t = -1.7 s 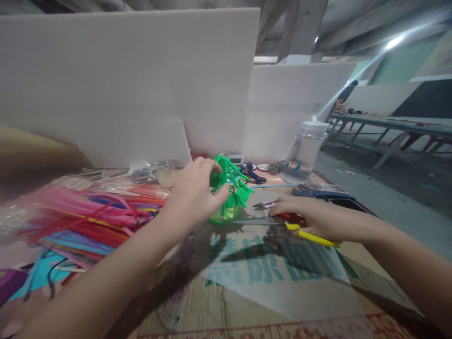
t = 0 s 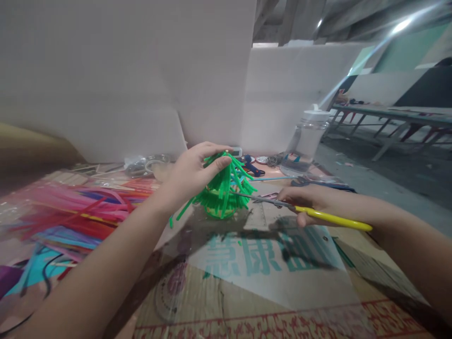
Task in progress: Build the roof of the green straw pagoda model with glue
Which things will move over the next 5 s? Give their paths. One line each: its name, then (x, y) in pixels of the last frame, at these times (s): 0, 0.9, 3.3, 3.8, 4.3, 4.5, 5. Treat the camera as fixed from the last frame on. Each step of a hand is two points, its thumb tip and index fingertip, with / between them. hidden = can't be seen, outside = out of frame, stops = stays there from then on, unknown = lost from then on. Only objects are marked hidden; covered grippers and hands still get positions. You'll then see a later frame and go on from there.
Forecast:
green straw pagoda model: (224, 186) (229, 191) (211, 184) (210, 184) (211, 180) (211, 179) (223, 188)
scissors with red and yellow handles: (293, 208) (319, 212) (270, 196) (266, 197) (265, 208) (260, 209) (256, 222)
left hand: (231, 159)/(234, 152) (236, 166)/(243, 158) (222, 158)/(227, 152) (221, 158)/(226, 152) (210, 146)/(214, 145) (212, 148)/(216, 145) (225, 159)/(228, 148)

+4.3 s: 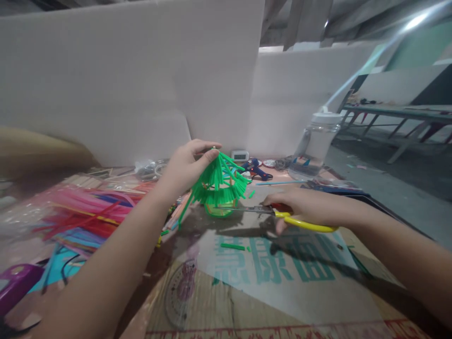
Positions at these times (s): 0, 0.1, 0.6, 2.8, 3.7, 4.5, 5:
green straw pagoda model: (220, 185) (220, 184) (232, 192) (223, 185) (210, 185) (208, 175) (213, 179)
scissors with red and yellow handles: (274, 213) (269, 214) (265, 228) (284, 220) (280, 162) (260, 222) (265, 226)
left hand: (219, 151)/(222, 149) (221, 153)/(224, 150) (234, 164)/(237, 153) (218, 205)/(210, 154) (194, 207)/(193, 208) (178, 182)/(181, 189) (184, 188)/(186, 192)
right hand: (278, 220)/(273, 219) (275, 228)/(267, 218) (276, 226)/(267, 221) (288, 224)/(275, 216) (276, 171)/(264, 163) (264, 230)/(250, 239) (276, 236)/(251, 243)

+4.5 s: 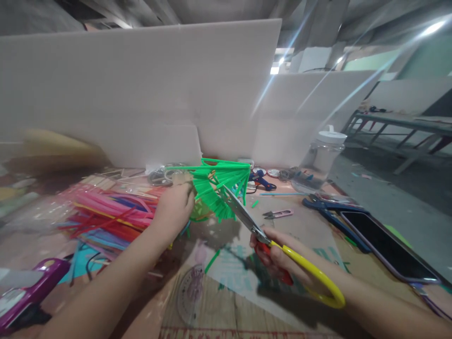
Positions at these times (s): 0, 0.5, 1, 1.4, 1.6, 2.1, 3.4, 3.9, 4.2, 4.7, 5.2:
green straw pagoda model: (218, 187) (222, 191) (216, 186) (215, 185) (215, 185) (216, 187) (232, 196) (231, 192) (234, 196) stops
scissors with red and yellow handles: (266, 240) (272, 245) (270, 247) (269, 241) (269, 238) (270, 238) (286, 231) (286, 232) (288, 230) (292, 228) (292, 228)
left hand: (191, 193)/(192, 198) (195, 198)/(196, 201) (189, 194)/(191, 199) (188, 191)/(189, 197) (188, 190)/(189, 197) (189, 192)/(190, 198) (218, 216)/(222, 224) (222, 215)/(224, 221) (214, 213)/(217, 216) (213, 215)/(216, 219) (221, 219)/(220, 232)
right hand: (269, 250)/(256, 253) (280, 257)/(256, 257) (272, 251)/(256, 255) (271, 248)/(257, 253) (268, 243)/(257, 249) (268, 248)/(261, 251) (291, 233)/(279, 224) (292, 233)/(281, 225) unknown

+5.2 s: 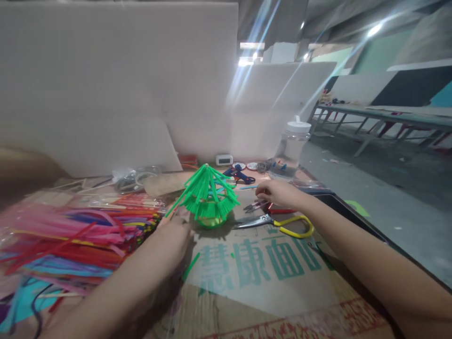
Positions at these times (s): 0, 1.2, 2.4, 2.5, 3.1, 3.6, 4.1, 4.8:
left hand: (197, 221)/(197, 234) (204, 169)/(208, 166) (213, 183)/(216, 173) (211, 180)/(215, 173) (184, 160)/(187, 162) (184, 161)/(183, 165) (169, 162)/(171, 143) (207, 174)/(211, 168)
right hand: (258, 195)/(257, 198) (221, 172)/(215, 172) (224, 171)/(220, 174) (225, 171)/(220, 173) (254, 144)/(252, 150) (240, 156)/(240, 164) (232, 165)/(232, 169) (224, 170)/(223, 176)

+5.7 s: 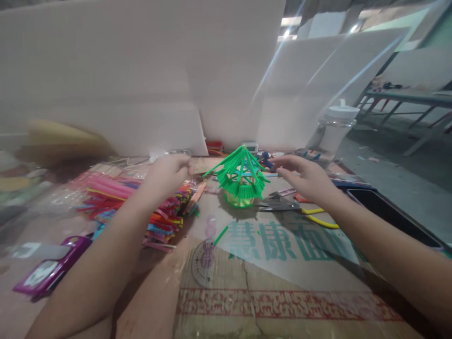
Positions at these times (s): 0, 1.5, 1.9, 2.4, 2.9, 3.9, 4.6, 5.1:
green straw: hidden hidden hidden hidden (184, 206) (272, 174) (279, 179) (294, 169)
green straw: hidden hidden hidden hidden (179, 210) (273, 176) (282, 184) (297, 171)
green straw: hidden hidden hidden hidden (177, 212) (278, 185) (264, 208) (193, 244)
left hand: (183, 171)/(192, 176) (170, 190)/(167, 194) (168, 189)/(165, 193) (169, 189)/(165, 193) (172, 190)/(169, 193) (200, 154)/(206, 152) (255, 210)/(248, 228) (236, 197)/(228, 208)
right hand: (277, 169)/(270, 163) (180, 202)/(185, 202) (176, 204)/(177, 205) (175, 208)/(177, 210) (191, 214)/(192, 216) (323, 166)/(329, 168) (275, 190)/(270, 195) (294, 166)/(291, 171)

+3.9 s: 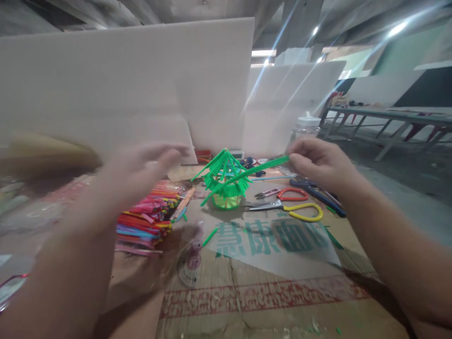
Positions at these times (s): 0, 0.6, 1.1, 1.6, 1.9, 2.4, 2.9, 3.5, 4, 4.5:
green straw: (250, 171) (256, 175) (267, 165) (273, 223) (274, 234) (276, 218) (261, 247) (228, 229) (249, 216) (257, 219)
green straw: (250, 172) (254, 175) (266, 165) (272, 224) (274, 235) (278, 219) (267, 247) (226, 241) (237, 241) (162, 211)
green straw: (247, 173) (238, 194) (176, 234) (157, 250) (165, 247) hidden hidden (183, 216) hidden hidden
left hand: (182, 151)/(189, 152) (234, 201)/(230, 220) (217, 191)/(212, 203) (190, 207)/(184, 213) (204, 227)/(197, 230) (228, 206)/(226, 210) (237, 196)/(235, 196) (252, 208)/(254, 219) (240, 204)/(224, 216) (177, 190)/(170, 197)
right hand: (287, 160)/(292, 161) (248, 181)/(247, 187) (262, 160)/(264, 167) (261, 178)/(272, 184) (260, 182)/(269, 188) (268, 168)/(273, 178) (233, 199)/(230, 189) (251, 182)/(254, 181) (249, 191)/(253, 194) (276, 176)/(281, 175)

